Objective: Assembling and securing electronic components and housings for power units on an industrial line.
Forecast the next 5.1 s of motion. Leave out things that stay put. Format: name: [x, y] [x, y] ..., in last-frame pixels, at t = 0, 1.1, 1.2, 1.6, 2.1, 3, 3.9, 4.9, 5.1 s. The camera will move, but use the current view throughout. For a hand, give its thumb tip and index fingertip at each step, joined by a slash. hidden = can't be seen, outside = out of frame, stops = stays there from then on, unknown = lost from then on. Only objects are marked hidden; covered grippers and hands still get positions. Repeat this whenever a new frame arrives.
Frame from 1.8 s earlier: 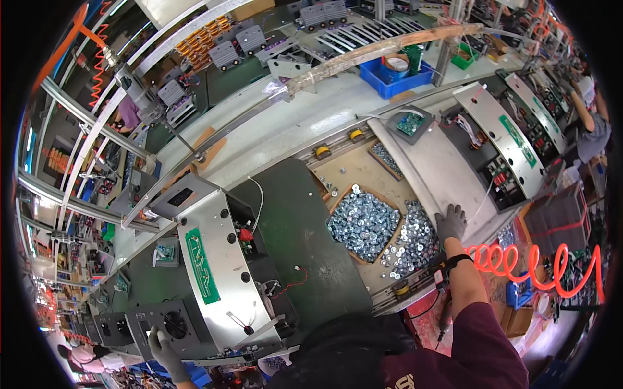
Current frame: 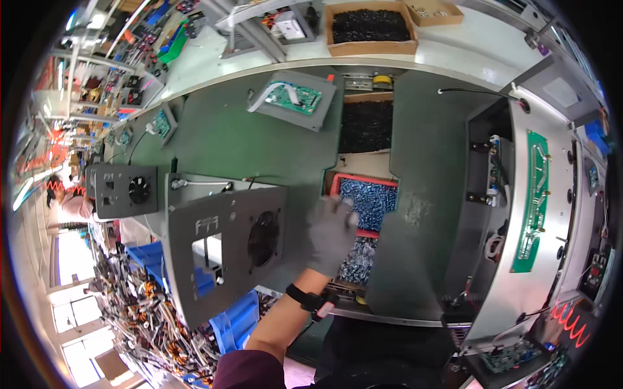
red plastic tray of bluish screws: [365, 204] [386, 207] [387, 208] [396, 201] [403, 208] stops
green conveyor pallet: [428, 194] [485, 155] stops
left hand: [358, 220]/[349, 201] [333, 198]/[324, 189] [333, 198]/[324, 189] [314, 197]/[308, 184] [317, 189]/[311, 177] [419, 272]/[433, 220] [410, 292]/[399, 267] unknown
right hand: [535, 312]/[539, 295] [426, 214]/[426, 192] [430, 214]/[428, 193] [425, 209]/[416, 183] [385, 260]/[383, 241] [557, 350]/[558, 348] unknown

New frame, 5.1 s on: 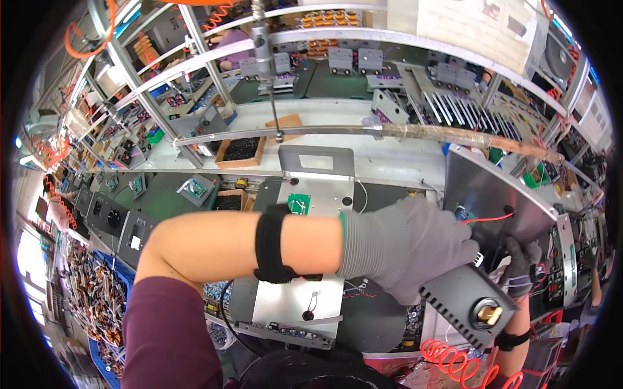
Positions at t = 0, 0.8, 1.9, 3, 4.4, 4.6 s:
power unit with red-knob control panel: [304, 253] [304, 253] [323, 256] [511, 282] [533, 270] [533, 270]
gray power unit with brass terminals: [482, 243] hidden [145, 218] [220, 246] [411, 262] [407, 261]
left hand: [415, 285]/[446, 254] outside [82, 233]/[108, 131] [180, 299]/[171, 231] [362, 302]/[387, 272] [363, 297]/[383, 277]
right hand: [511, 237]/[509, 235] [457, 206]/[452, 185] [388, 326]/[368, 324] [547, 349]/[541, 344] [439, 311]/[439, 290] [438, 298]/[441, 283]

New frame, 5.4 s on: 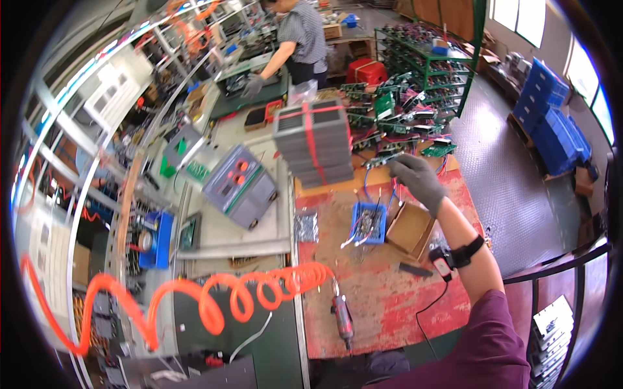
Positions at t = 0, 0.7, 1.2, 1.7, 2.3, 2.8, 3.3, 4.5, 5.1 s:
gray power unit with brass terminals: [200, 373] outside outside outside outside outside hidden outside [210, 384]
gray louvered vent panel: hidden hidden hidden hidden hidden outside outside [148, 384] outside
right hand: [391, 165]/[387, 166] [338, 118]/[337, 120] [350, 105]/[351, 105] unknown

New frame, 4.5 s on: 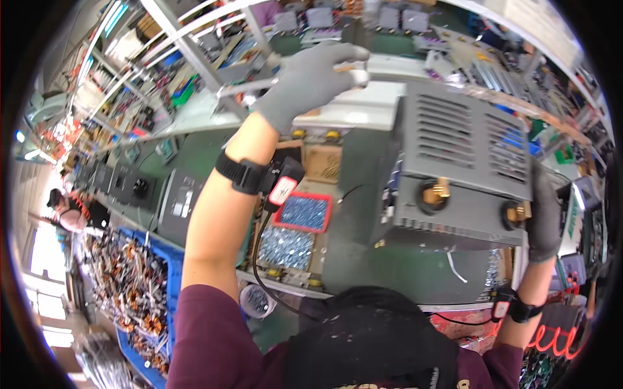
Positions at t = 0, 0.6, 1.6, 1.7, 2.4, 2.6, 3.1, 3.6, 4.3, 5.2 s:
gray power unit with brass terminals: [453, 180] [447, 221] [444, 192] [444, 192] [444, 192] [444, 192] [444, 192] [444, 192] [444, 192] [444, 202]
gray louvered vent panel: [467, 136] [492, 154] [469, 136] stops
red and silver pneumatic screwdriver: [457, 343] [457, 343] [450, 346] [449, 342] [379, 299] [379, 299] [383, 304] [387, 311] [387, 309] [461, 324]
left hand: [358, 86]/[357, 62] [272, 207]/[267, 201] [250, 200]/[261, 193] [258, 201]/[272, 194] [350, 225]/[363, 229] [356, 228]/[367, 230] [365, 229]/[376, 236] [367, 227]/[374, 238] [372, 230]/[381, 241] [404, 149]/[403, 169]
right hand: [541, 173]/[525, 155] [536, 285]/[543, 273] [455, 345]/[460, 337] [451, 347]/[457, 338] [363, 322]/[383, 308] [365, 322]/[382, 309] [370, 324]/[377, 311] [369, 332]/[382, 312] [370, 329]/[383, 315] [454, 358]/[448, 311]

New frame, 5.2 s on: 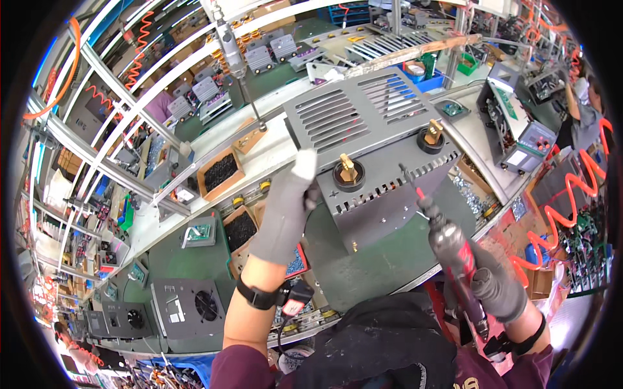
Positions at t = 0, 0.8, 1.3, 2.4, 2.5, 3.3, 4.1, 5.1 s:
gray power unit with brass terminals: [375, 175] [373, 167] [376, 168] [358, 166] [358, 166] [360, 166] [364, 167] [379, 170]
red and silver pneumatic screwdriver: [453, 251] [428, 207] [428, 217] [371, 294] [372, 294] [360, 278] [332, 261] [436, 307]
left hand: [309, 157]/[323, 173] [330, 139]/[337, 147] [337, 142]/[343, 148] [308, 215]/[328, 228] [307, 215]/[328, 228] [304, 161]/[325, 175] [315, 166]/[331, 178] [374, 238]/[386, 252]
right hand: [470, 280]/[441, 252] [439, 240]/[444, 244] [427, 245]/[432, 238] [373, 333]/[380, 288] [373, 333]/[379, 289] [368, 306]/[377, 273] [359, 297]/[382, 260] [433, 338]/[426, 309]

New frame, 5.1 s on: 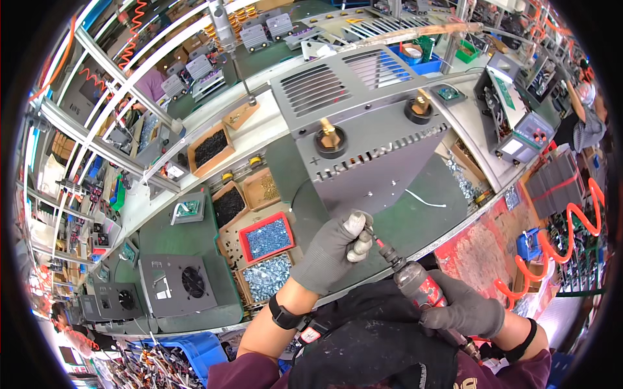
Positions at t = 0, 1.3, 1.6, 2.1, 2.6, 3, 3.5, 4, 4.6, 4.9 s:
gray power unit with brass terminals: [365, 141] [353, 143] [360, 139] [374, 139] [409, 187] [413, 184] [346, 172] stops
gray louvered vent panel: [346, 83] [346, 83] [346, 83] [358, 82] [441, 220] [457, 218] hidden hidden hidden hidden
red and silver pneumatic screwdriver: [421, 287] [485, 158] [480, 152] [512, 213] [495, 239] [487, 251] [479, 260] stops
left hand: [357, 211]/[370, 226] [302, 118]/[313, 116] [316, 115]/[325, 112] [319, 106]/[334, 103] [423, 284]/[416, 235] [436, 263]/[423, 213] [362, 261]/[353, 242] [273, 273]/[274, 269] [243, 218]/[232, 216] [229, 216]/[228, 212]
right hand: [416, 321]/[411, 289] [488, 171]/[465, 179] [479, 171]/[463, 170] [516, 214]/[499, 213] [473, 259]/[483, 257] [447, 228]/[451, 223] [436, 166]/[424, 164] [453, 197]/[446, 195] [457, 236]/[453, 235] [466, 277]/[467, 277]

